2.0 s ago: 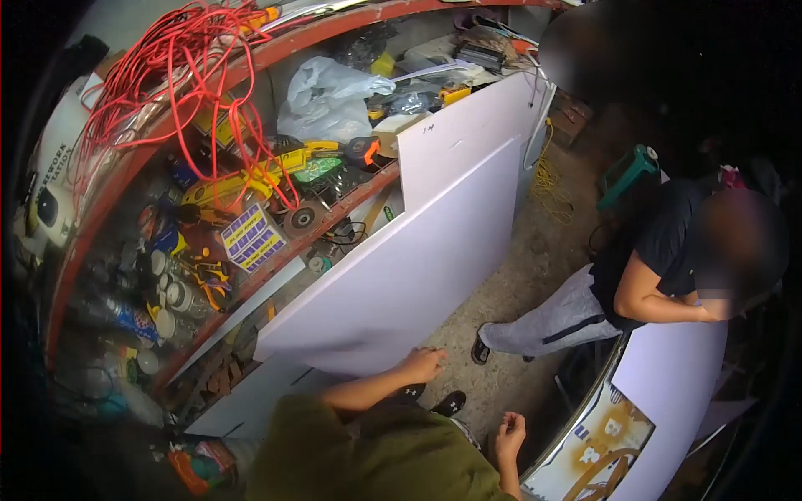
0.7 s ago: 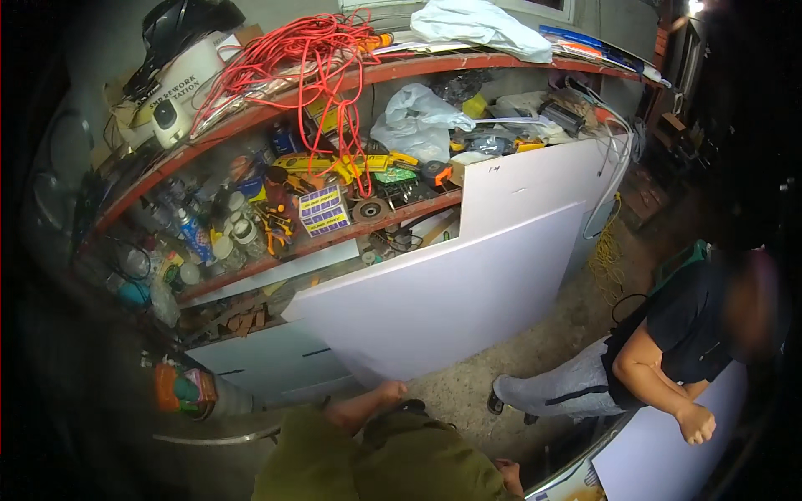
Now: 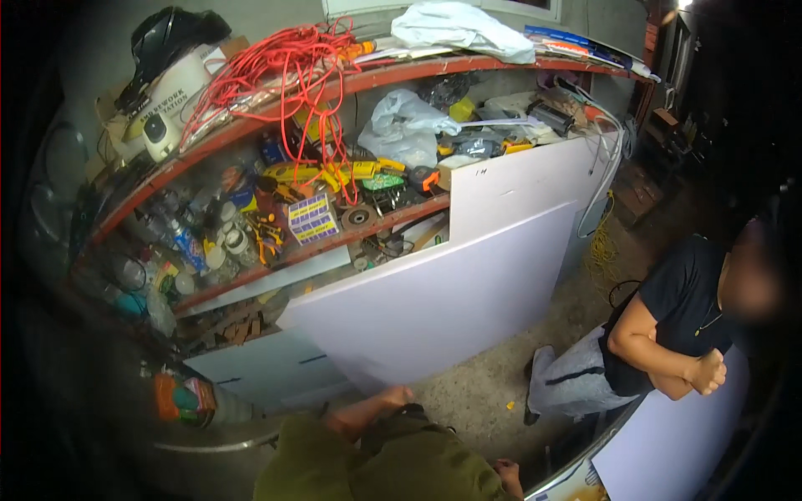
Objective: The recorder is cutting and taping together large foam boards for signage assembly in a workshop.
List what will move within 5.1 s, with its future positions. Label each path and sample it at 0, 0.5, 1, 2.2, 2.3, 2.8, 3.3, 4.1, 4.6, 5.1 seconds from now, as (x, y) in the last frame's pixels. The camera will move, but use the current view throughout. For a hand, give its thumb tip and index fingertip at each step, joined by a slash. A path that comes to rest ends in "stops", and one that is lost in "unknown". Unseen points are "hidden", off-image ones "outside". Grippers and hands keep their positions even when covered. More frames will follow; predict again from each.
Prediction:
left hand: (405, 401)/(412, 394) (408, 404)/(414, 403) (394, 376)/(399, 374) (383, 374)/(388, 370) (385, 377)/(388, 374) (461, 295)/(465, 286) (516, 350)/(522, 347) (540, 372)/(545, 373) (517, 400)/(522, 401) (524, 408)/(529, 408)
right hand: (495, 463)/(495, 462) (501, 456)/(502, 454) (495, 419)/(495, 418) (482, 400)/(483, 399) (480, 399)/(481, 398) (493, 438)/(493, 436) (526, 423)/(526, 425) outside outside outside

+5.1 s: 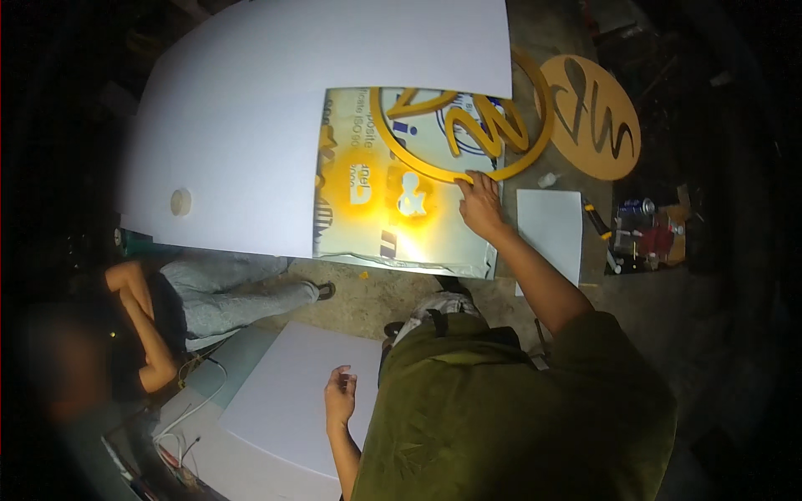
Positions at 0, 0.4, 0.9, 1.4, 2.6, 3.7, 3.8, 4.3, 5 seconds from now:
large lavender-white foam board: (294, 395) (294, 395) (294, 395) (294, 395) (294, 395) (294, 395) (294, 395) (294, 395) (379, 427)
off-white foam board with a pen mark: (219, 457) (219, 457) (219, 457) (219, 457) (219, 457) (219, 457) (219, 457) (257, 484) (260, 482)
left hand: (353, 377)/(348, 369) (362, 374)/(355, 366) (288, 446)/(279, 445) outside (325, 442)/(321, 442) (394, 462)/(390, 464) (392, 460)/(389, 463) (417, 476)/(418, 488) (415, 473)/(413, 493)
right hand: (465, 201)/(459, 180) (436, 239)/(428, 228) (394, 291)/(387, 282) (388, 329)/(381, 321) (302, 347)/(299, 345) outside outside outside outside

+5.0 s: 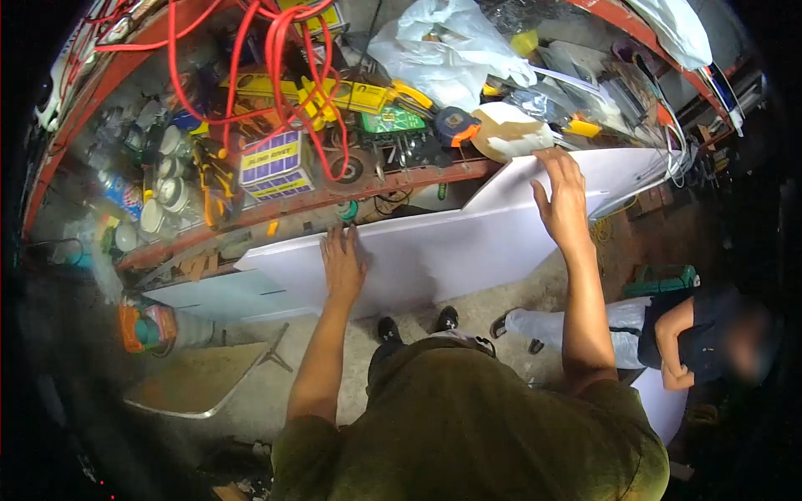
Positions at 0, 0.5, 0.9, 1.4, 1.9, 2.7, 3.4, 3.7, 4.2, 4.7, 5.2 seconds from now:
large lavender-white foam board: (420, 261) (423, 271) (432, 274) (447, 264) (435, 263) (491, 242) stops
off-white foam board with a pen mark: (583, 179) (580, 195) (584, 208) (588, 186) (579, 174) (589, 164) stops
left hand: (364, 259)/(352, 225) (355, 259)/(356, 250) (356, 271)/(357, 262) (349, 262)/(347, 253) (338, 251)/(336, 236) (348, 276)/(348, 259) (406, 272)/(412, 257) (448, 239)/(454, 223) (485, 226)/(498, 210) (491, 241)/(499, 229) (501, 253)/(508, 244)
right hand: (541, 185)/(541, 155) (554, 200)/(552, 176) (559, 216)/(553, 189) (541, 200)/(541, 171) (521, 179)/(523, 151) (516, 182)/(522, 149) (564, 207)/(569, 185) (562, 221)/(562, 204) (556, 240)/(554, 224) (543, 255)/(539, 241) (544, 260)/(544, 249)

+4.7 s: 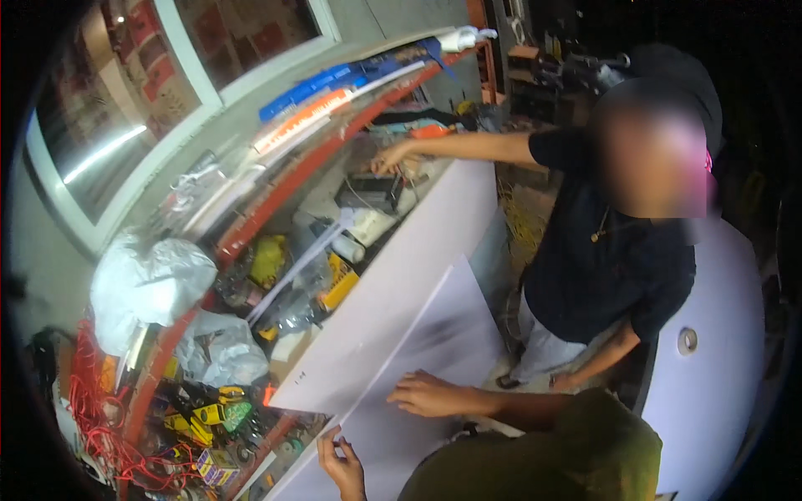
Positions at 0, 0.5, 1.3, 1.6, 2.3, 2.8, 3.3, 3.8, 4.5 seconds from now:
roll of masking tape: (687, 339) (687, 339) (687, 339) (687, 339) (687, 339) (687, 339) (687, 339) (686, 344) (688, 379)
left hand: (341, 442)/(338, 431) (364, 437)/(363, 428) (367, 442)/(374, 432) (382, 446)/(390, 437) (472, 473)/(483, 464) (455, 459)/(461, 452) (451, 425)/(453, 417) (484, 440)/(485, 432) (499, 410)/(503, 403)
right hand: (404, 408)/(392, 401) (413, 408)/(405, 400) (429, 457)/(429, 446) (447, 469)/(447, 459) (526, 479)/(528, 467) (569, 461)/(573, 449) (654, 412)/(658, 403) (676, 362)/(678, 351) (675, 393)/(676, 389)

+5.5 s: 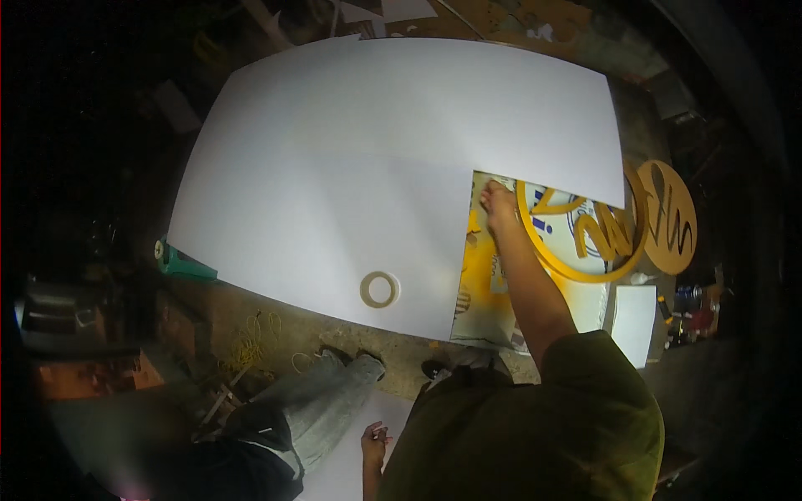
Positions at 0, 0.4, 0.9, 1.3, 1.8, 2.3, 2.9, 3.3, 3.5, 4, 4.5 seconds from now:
long narrow white foam board: (508, 119) (491, 115) (460, 98) (431, 63) (442, 4) (378, 26) (266, 261) (266, 393) (287, 454) outside outside
left hand: (382, 432)/(379, 425) (382, 420)/(377, 412) (393, 430)/(389, 423) (386, 417)/(382, 410) (342, 322)/(305, 312) (290, 267)/(236, 259) (337, 412)/(310, 399) (383, 461)/(356, 455) (396, 480)/(373, 476) (442, 498)/(417, 498) (435, 498)/outside
right hand: (481, 181)/(478, 181) (506, 168)/(500, 173) (500, 146)/(496, 145) (511, 104)/(505, 96) (538, 40)/(530, 29) (614, 33)/(595, 16) outside (356, 30)/(331, 45) (205, 290)/(218, 273) outside/(270, 475) (335, 493)/(334, 478)

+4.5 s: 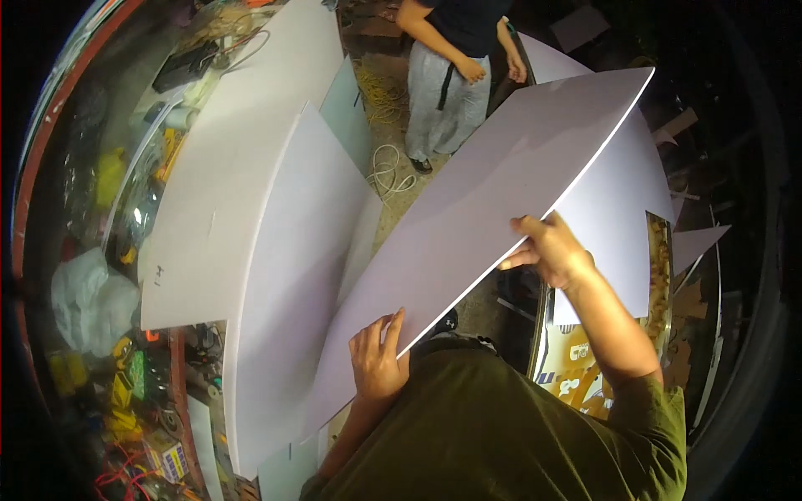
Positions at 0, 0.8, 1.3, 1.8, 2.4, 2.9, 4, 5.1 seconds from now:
long narrow white foam board: (470, 225) (367, 236) (348, 251) (347, 268) (338, 252) stops
wide white foam board: (608, 219) (608, 219) (608, 219) (608, 219) (608, 219) (604, 225) (615, 230) (612, 40)
left hand: (401, 347)/(399, 313) (343, 326)/(341, 318) (326, 322)/(324, 322) (325, 329)/(319, 328) (357, 328)/(348, 313) (493, 254)/(479, 239) (556, 209)/(551, 216) (414, 179)/(429, 169)
right hand: (515, 219)/(507, 216) (458, 281)/(460, 260) (483, 319)/(486, 299) (489, 346)/(489, 331) (540, 326)/(539, 322) (604, 321)/(603, 320) (631, 312)/(627, 307) (740, 288)/(749, 260)

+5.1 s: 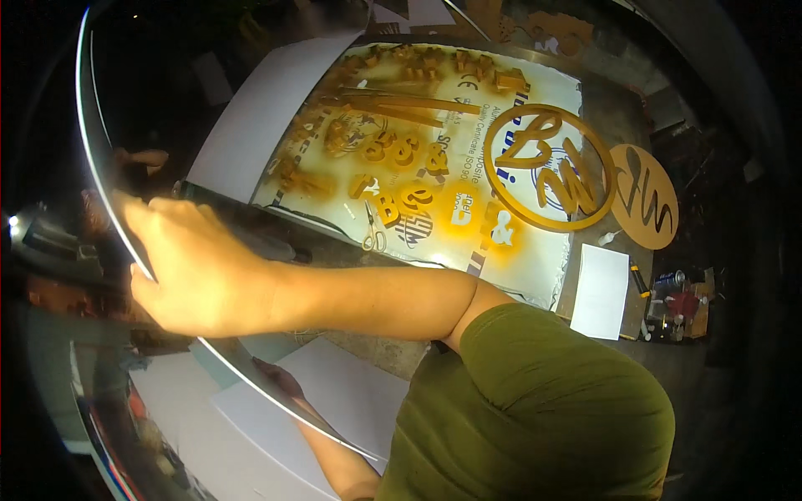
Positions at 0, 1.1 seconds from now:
wide white foam board: (125, 232) (243, 479)
left hand: (251, 373)/(245, 360) outside

